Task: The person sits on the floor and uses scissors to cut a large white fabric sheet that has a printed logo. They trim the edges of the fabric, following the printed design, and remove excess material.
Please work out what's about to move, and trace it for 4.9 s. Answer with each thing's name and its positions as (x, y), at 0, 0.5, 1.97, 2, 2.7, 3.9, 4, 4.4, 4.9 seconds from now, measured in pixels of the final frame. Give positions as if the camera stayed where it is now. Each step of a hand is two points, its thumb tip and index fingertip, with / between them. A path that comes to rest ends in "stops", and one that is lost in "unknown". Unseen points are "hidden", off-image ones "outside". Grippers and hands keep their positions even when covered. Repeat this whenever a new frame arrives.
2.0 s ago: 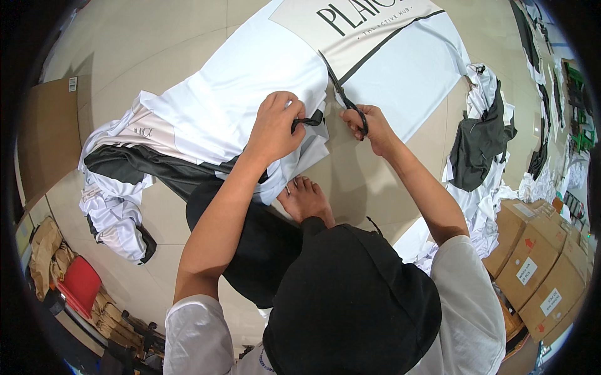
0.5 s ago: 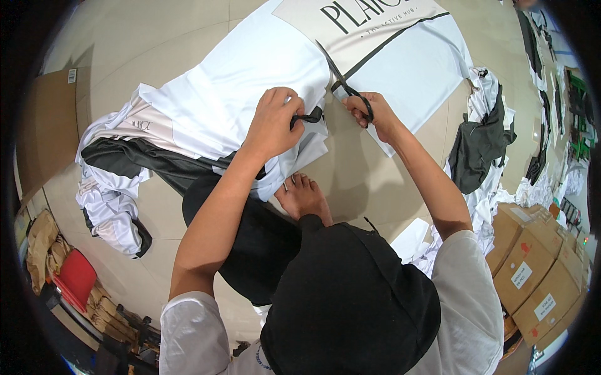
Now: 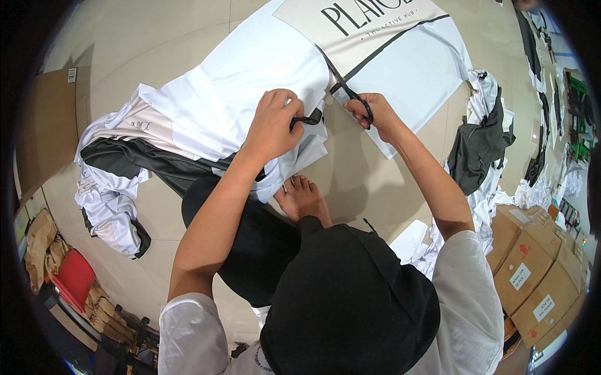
black scissors: (345, 86) (347, 87) (344, 76) (344, 76) (336, 61) (329, 53) stops
right hand: (344, 104)/(357, 112) (347, 106)/(358, 113) (345, 92)/(359, 99) (345, 91)/(358, 98) (341, 80)/(354, 87) (334, 67)/(348, 76) (334, 66)/(348, 75) (335, 68)/(350, 73) (330, 61)/(344, 71)

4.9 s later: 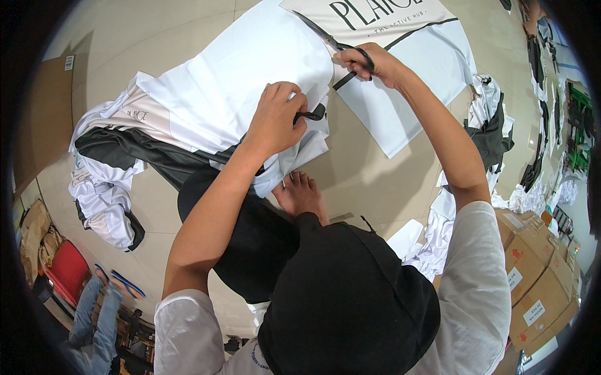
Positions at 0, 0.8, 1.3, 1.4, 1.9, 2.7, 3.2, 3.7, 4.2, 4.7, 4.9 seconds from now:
black scissors: (335, 44) (331, 39) (328, 34) (328, 33) (325, 30) (324, 29) (317, 23) (306, 16) (356, 54) (351, 93) (306, 88)
fabric panel with PLAYCE logo: (396, 48) (396, 48) (396, 48) (396, 48) (396, 48) (396, 48) (396, 48) (396, 48) (401, 54) (407, 73) (394, 93)
large white excess fabric: (251, 83) (251, 84) (251, 83) (251, 83) (250, 83) (251, 84) (251, 83) (251, 83) (224, 109) (131, 118) (131, 118)
left hand: (298, 118)/(301, 110) (299, 118)/(302, 108) (299, 118)/(301, 110) (299, 118)/(302, 110) (299, 119)/(302, 110) (300, 118)/(303, 109) (300, 118)/(303, 109) (300, 118)/(303, 109) (202, 106)/(194, 93) (260, 125)/(249, 122) (272, 120)/(265, 124)
right hand: (337, 57)/(350, 67) (335, 54)/(351, 61) (330, 48)/(346, 56) (328, 46)/(343, 54) (326, 45)/(338, 54) (330, 47)/(347, 51) (319, 38)/(331, 46) (308, 30)/(324, 37) (355, 79)/(373, 83) (347, 125)/(353, 120) (293, 116)/(294, 115)

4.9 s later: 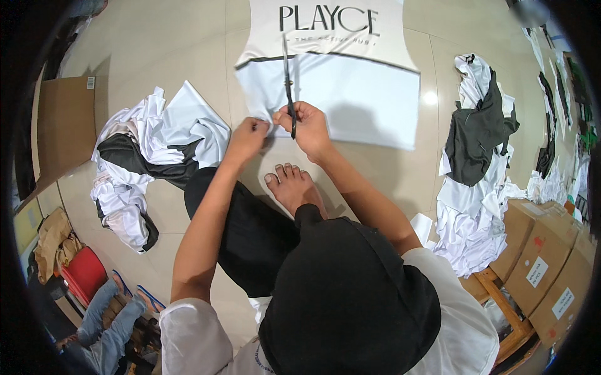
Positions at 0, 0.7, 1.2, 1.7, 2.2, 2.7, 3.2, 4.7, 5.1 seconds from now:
black scissors: (289, 90) (402, 142) (387, 150) (386, 161) (378, 180) (371, 179) (371, 175) (371, 168) (370, 167)
fabric panel with PLAYCE logo: (327, 61) (265, 70) (246, 63) (250, 85) (277, 80) (276, 97) (269, 96) (275, 95) (275, 94)
left hand: (266, 123)/(262, 129) (186, 83)/(173, 76) (288, 134)/(290, 121) (300, 110)/(299, 90) (344, 133)/(340, 96) (333, 109)/(318, 77) (320, 105)/(303, 75) (348, 129)/(338, 91) unknown
right hand: (281, 115)/(283, 116) (393, 157)/(400, 165) (382, 169)/(392, 175) (376, 178)/(386, 186) (373, 192)/(373, 205) (366, 193)/(368, 204) (364, 189)/(366, 200) (364, 186)/(367, 196) (363, 185)/(367, 195)

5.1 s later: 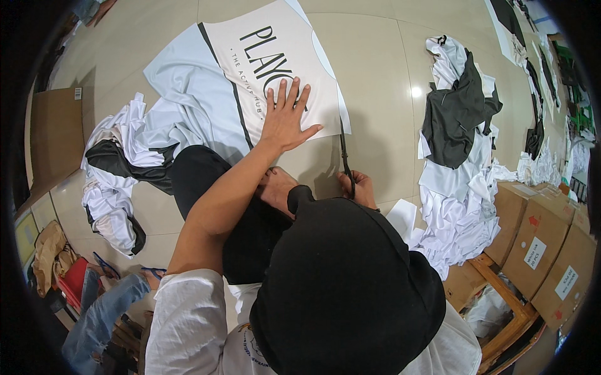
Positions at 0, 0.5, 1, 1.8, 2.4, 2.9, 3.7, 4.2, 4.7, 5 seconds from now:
black scissors: (345, 155) (346, 154) (344, 149) (343, 151) (344, 152) (344, 153) (345, 150) (344, 140) stops
right hand: (339, 173)/(344, 184) (339, 173)/(344, 183) (337, 168)/(341, 176) (337, 170)/(341, 178) (337, 170)/(340, 177) (337, 172)/(341, 180) (338, 168)/(341, 175) (338, 157)/(342, 166) (339, 159)/(344, 168) (339, 154)/(344, 164)

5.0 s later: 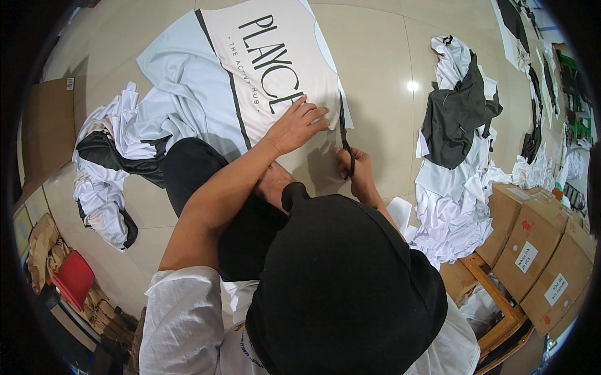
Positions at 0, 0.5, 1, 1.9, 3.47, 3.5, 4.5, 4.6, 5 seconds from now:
black scissors: (344, 132) (343, 129) (343, 127) (344, 119) (343, 117) (343, 117) (343, 113) stops
right hand: (336, 150)/(341, 160) (336, 146)/(342, 156) (335, 145)/(340, 155) (336, 136)/(341, 146) (334, 134)/(341, 142) (335, 134)/(341, 142) (336, 131)/(342, 139) stops

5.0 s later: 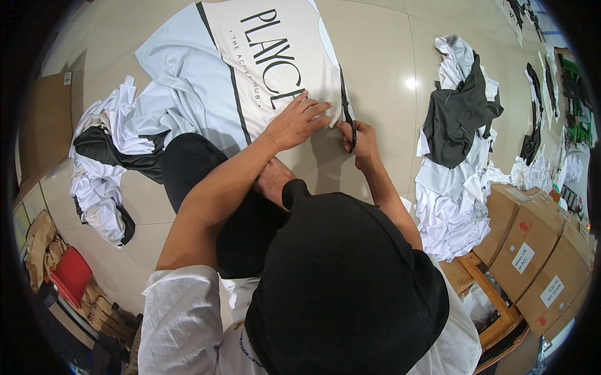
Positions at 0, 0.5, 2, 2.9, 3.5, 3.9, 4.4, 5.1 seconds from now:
black scissors: (345, 105) (362, 128) (359, 122) (359, 122) (356, 126) (354, 129) stops
small white fabric strip: hidden (350, 123) (392, 124) stops
left hand: (313, 126)/(327, 120) (317, 138)/(328, 131) (320, 129)/(324, 125) stops
right hand: (338, 124)/(344, 133) (354, 146)/(358, 156) (369, 143)/(379, 146) (368, 144)/(379, 146) (364, 148)/(371, 152) (359, 151)/(366, 157) stops

